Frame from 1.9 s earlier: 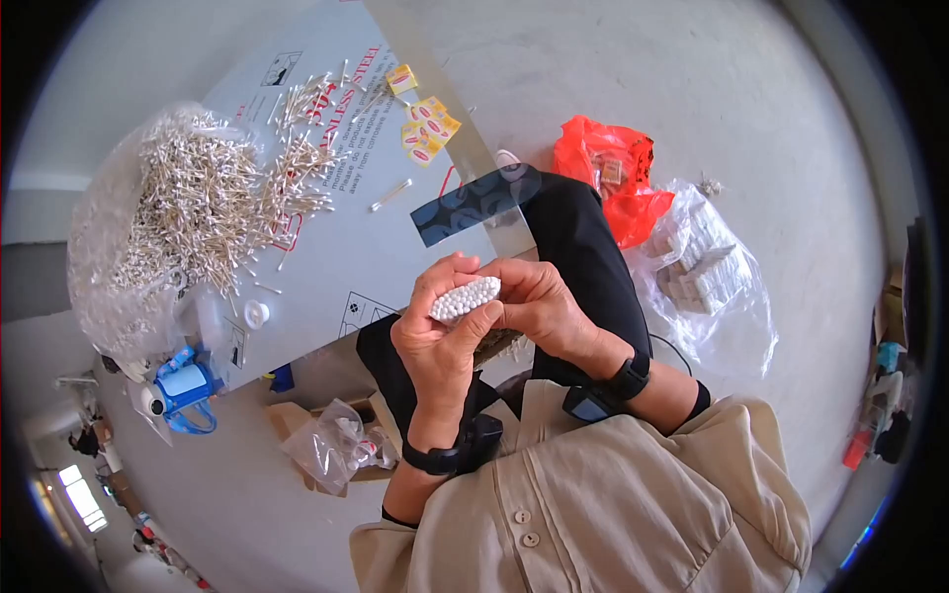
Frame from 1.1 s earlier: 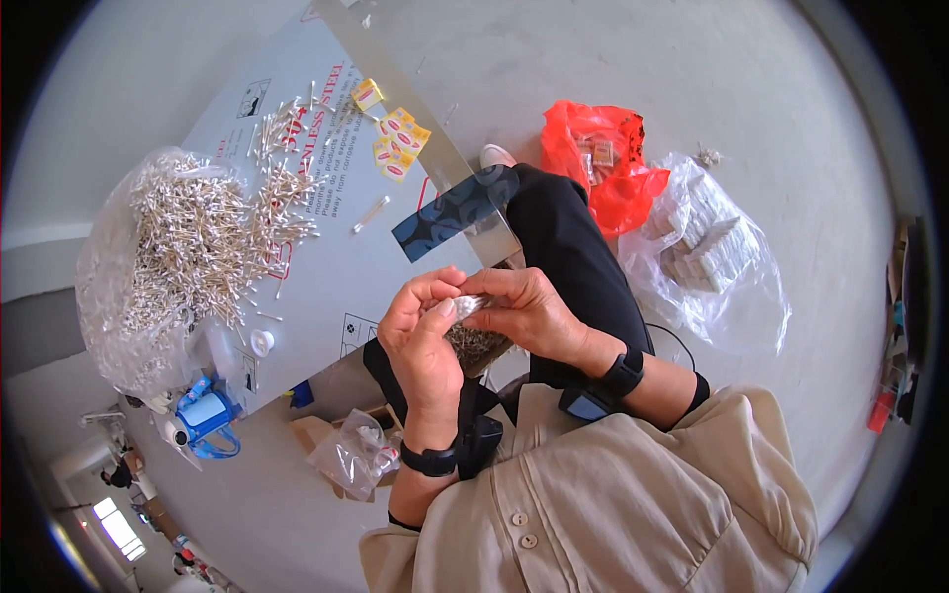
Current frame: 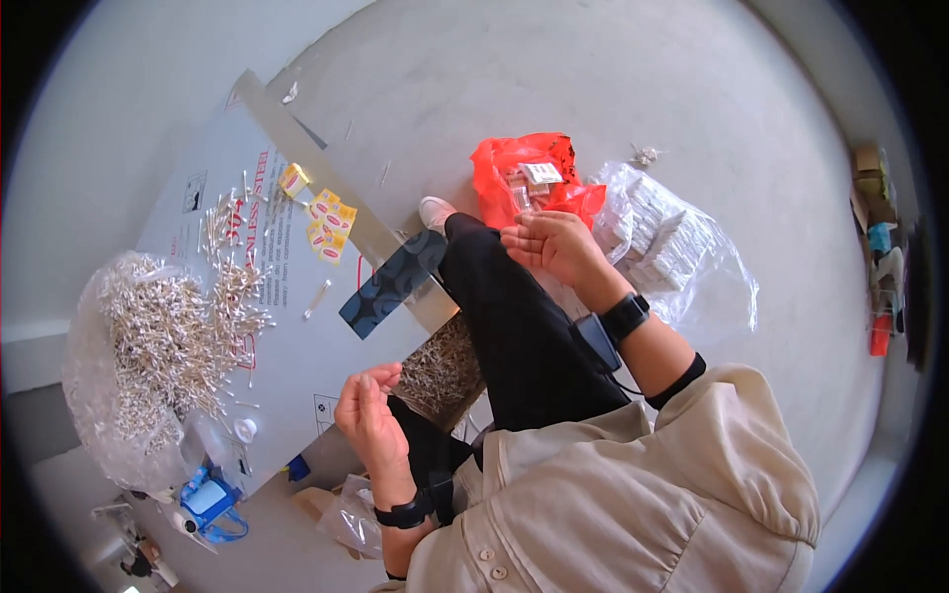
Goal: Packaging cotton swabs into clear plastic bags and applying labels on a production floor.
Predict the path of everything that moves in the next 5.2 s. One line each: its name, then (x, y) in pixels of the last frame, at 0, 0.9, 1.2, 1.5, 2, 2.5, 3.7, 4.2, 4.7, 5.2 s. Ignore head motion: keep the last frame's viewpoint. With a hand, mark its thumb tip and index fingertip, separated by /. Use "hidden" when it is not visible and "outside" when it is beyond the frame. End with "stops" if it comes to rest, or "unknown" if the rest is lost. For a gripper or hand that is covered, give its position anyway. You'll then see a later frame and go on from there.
small clear plastic bag: hidden (238, 464) (245, 460) (245, 468) hidden hidden (272, 417) (367, 387) (417, 360) (421, 363)
left hand: (364, 376)/(385, 376) (246, 446)/(237, 448) (261, 438)/(251, 448) (263, 448)/(256, 449) (275, 456)/(275, 460) (275, 456)/(265, 459) (288, 406)/(291, 408) (353, 373)/(362, 378) (410, 353)/(407, 362) (427, 352)/(422, 363)
right hand: (526, 214)/(515, 216) (374, 340)/(376, 340) (377, 338)/(378, 338) (375, 338)/(376, 337) (375, 394)/(318, 348) (367, 372)/(372, 373) (368, 360)/(357, 352) (393, 373)/(370, 366) (409, 346)/(421, 355) (419, 344)/(426, 354)

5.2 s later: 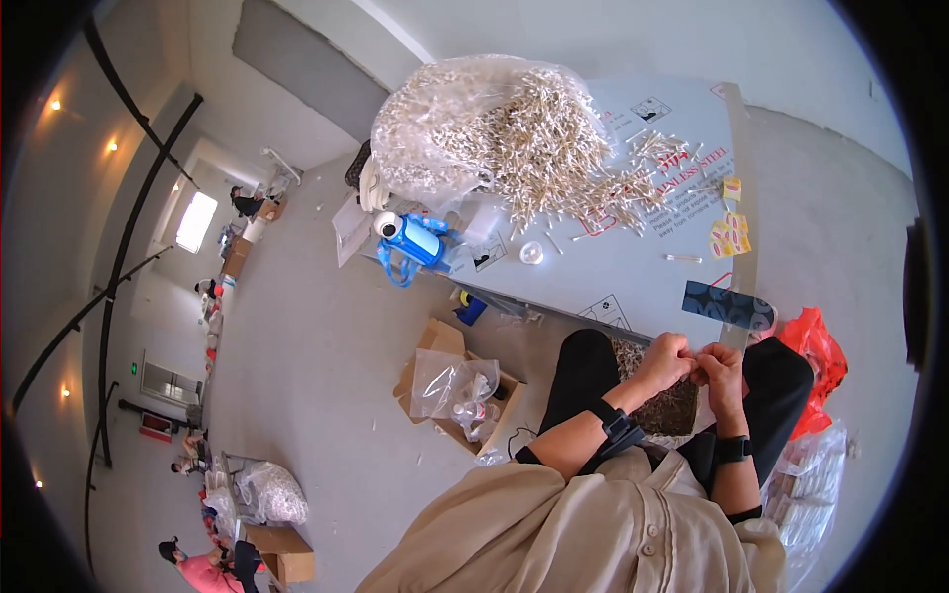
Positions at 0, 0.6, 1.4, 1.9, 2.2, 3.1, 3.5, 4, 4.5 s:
small clear plastic bag: (694, 360) (727, 332) (769, 318) (755, 321) (754, 325) (756, 312) (757, 311) (761, 320) (755, 314)
left hand: (695, 362)/(684, 364) (695, 326)/(703, 325) (760, 304)/(768, 300) (751, 295)/(760, 298) (757, 302)/(746, 302) (735, 294)/(735, 292) (737, 296)/(740, 292) (731, 318)/(744, 299) unknown
right hand: (699, 352)/(696, 362) (724, 339)/(723, 358) (764, 325)/(758, 328) (755, 325)/(750, 328) (750, 328)/(747, 329) (729, 328)/(731, 336) (732, 326)/(734, 334) (740, 339)/(741, 345) (756, 355)/(763, 350)

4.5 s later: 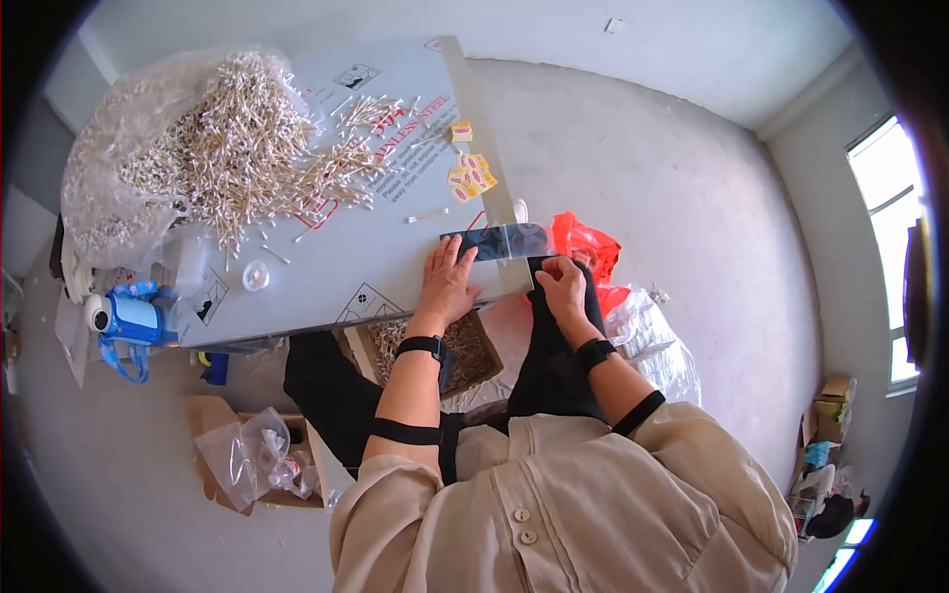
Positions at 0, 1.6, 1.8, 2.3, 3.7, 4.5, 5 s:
pair of cotton swabs: (427, 215) (427, 216) (425, 257) (417, 261) (417, 258) hidden hidden
handful of loose cotton swabs: hidden hidden hidden (349, 208) (401, 234) (420, 238) (417, 236)
right hand: (538, 274)/(542, 267) (440, 240)/(438, 219) (439, 262)/(437, 251) (438, 259)/(437, 253) (442, 262)/(442, 248) (454, 255)/(446, 238) (451, 228)/(448, 215)

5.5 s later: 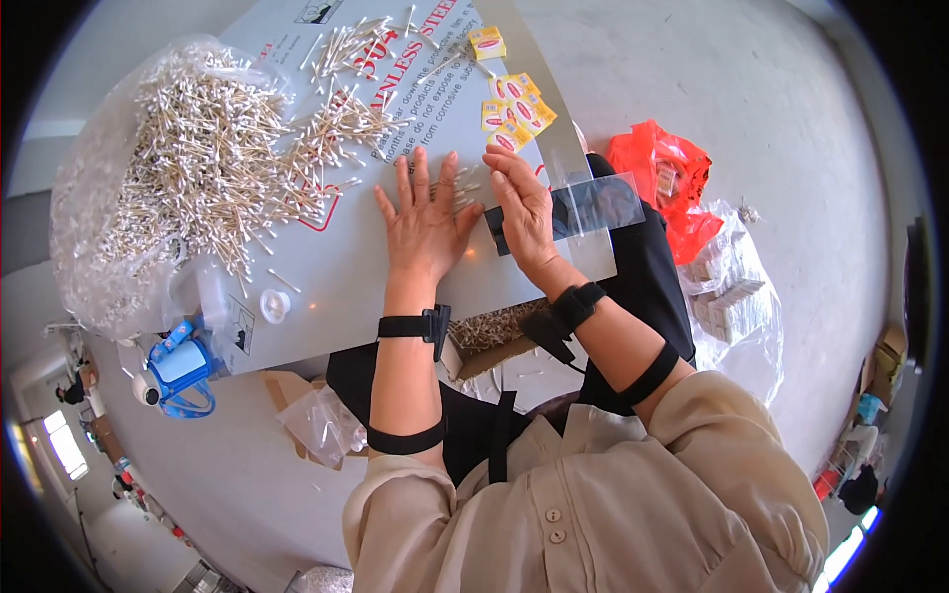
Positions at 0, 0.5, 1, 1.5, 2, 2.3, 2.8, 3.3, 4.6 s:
handful of loose cotton swabs: (457, 191) (445, 206) (452, 206) (453, 207) (452, 210) (461, 219) (459, 212) (464, 216) (466, 207)
left hand: (471, 208)/(448, 155) (401, 201)/(382, 177) (433, 214)/(428, 204) (439, 211)/(430, 187) (441, 215)/(433, 192) (474, 237)/(444, 182) (465, 224)/(421, 180) (427, 200)/(407, 171) (446, 221)/(449, 212)
right hand: (495, 176)/(487, 161) (477, 171)/(465, 158) (486, 190)/(484, 177) (488, 189)/(484, 179) (491, 215)/(483, 209) (488, 219)/(487, 215) (491, 209)/(486, 195) (492, 171)/(482, 153) (494, 183)/(488, 171)

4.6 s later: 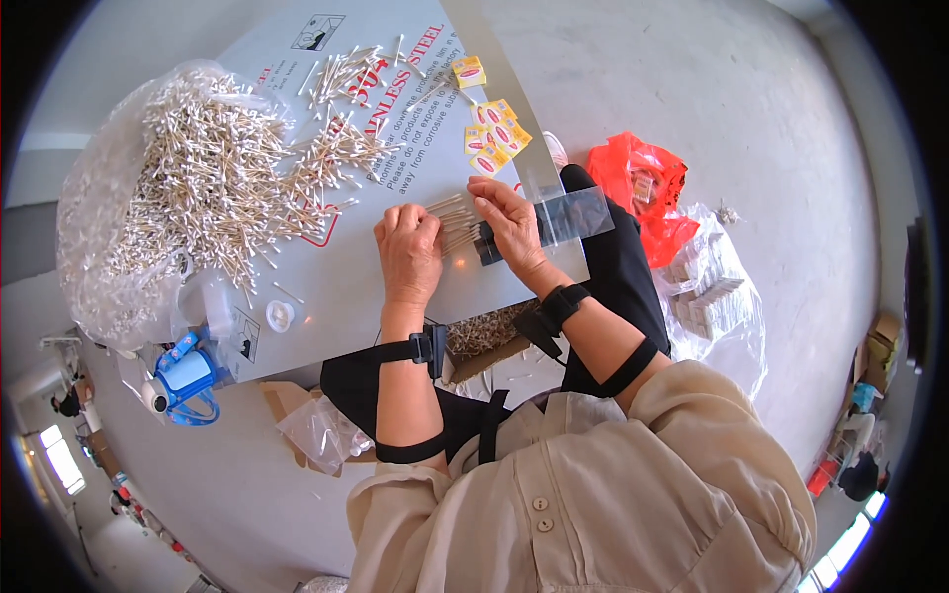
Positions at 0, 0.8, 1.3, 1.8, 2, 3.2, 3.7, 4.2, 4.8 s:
handful of loose cotton swabs: (452, 222) (456, 221) (450, 226) (442, 233) (441, 232) (461, 234) (476, 243) stops
left hand: (435, 236)/(436, 227) (435, 232)/(440, 227) (438, 239)/(441, 234) (432, 255)/(424, 254) (409, 257)/(410, 254) (435, 223)/(415, 198) (448, 232)/(436, 207) (448, 230)/(437, 205) (377, 185)/(367, 193)
right hand: (476, 200)/(471, 189) (483, 199)/(473, 194) (506, 220)/(504, 217) (501, 234)/(501, 230) (500, 234)/(500, 230) (483, 211)/(469, 193) (486, 195)/(472, 181) (495, 224)/(487, 205) (501, 226)/(498, 213)

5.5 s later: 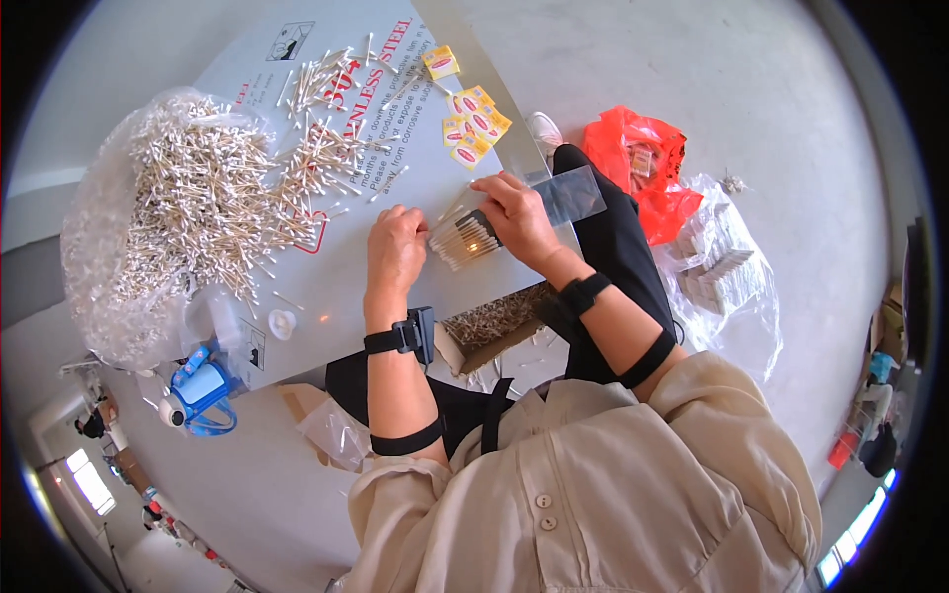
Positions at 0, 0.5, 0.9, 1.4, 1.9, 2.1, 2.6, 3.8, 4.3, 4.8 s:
single cotton swab: (451, 206) (436, 186) stops
left hand: (421, 233)/(421, 231) (422, 230)/(416, 215) (432, 228)/(409, 204) (435, 241)/(431, 232) (453, 236)/(423, 204) (461, 237)/(428, 205) (480, 259)/(449, 214) (501, 259)/(449, 219) stops
right hand: (485, 198)/(476, 186) (463, 182)/(458, 177) (478, 217)/(468, 199) (482, 212)/(473, 197) (481, 214)/(469, 193) (482, 210)/(472, 191) (502, 203)/(486, 188) (504, 244)/(501, 239) (501, 240)/(498, 230) (499, 237)/(496, 225)

